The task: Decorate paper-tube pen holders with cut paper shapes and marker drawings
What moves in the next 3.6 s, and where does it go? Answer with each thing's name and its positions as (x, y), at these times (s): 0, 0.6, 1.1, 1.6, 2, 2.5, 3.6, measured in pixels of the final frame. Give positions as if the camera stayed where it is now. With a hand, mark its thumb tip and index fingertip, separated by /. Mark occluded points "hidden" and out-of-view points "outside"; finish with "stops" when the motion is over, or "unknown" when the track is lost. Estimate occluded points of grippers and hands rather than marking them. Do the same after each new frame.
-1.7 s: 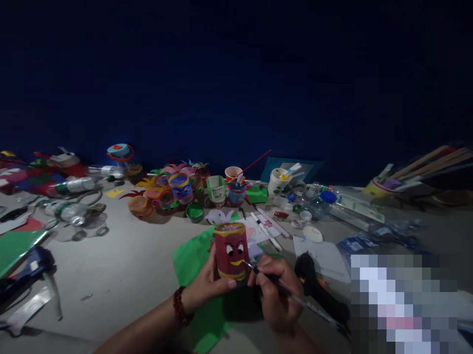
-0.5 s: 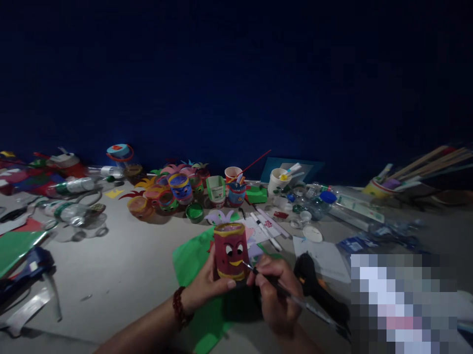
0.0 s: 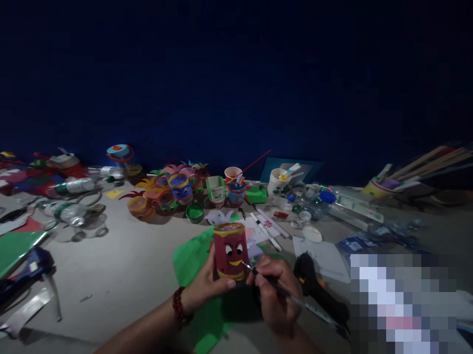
black pen with clear barrel: (292, 298) (293, 298) (293, 298) (292, 298) (291, 298) (292, 299) (289, 286)
left hand: (232, 283)/(228, 238) (232, 283)/(230, 239) (232, 283)/(230, 239) (231, 283)/(230, 240) (232, 282)/(230, 239) (231, 282)/(228, 238) (228, 274)/(232, 241)
right hand: (259, 273)/(260, 278) (259, 274)/(259, 278) (260, 274)/(259, 277) (260, 273)/(260, 277) (260, 273)/(260, 278) (259, 273)/(260, 278) (264, 259)/(263, 250)

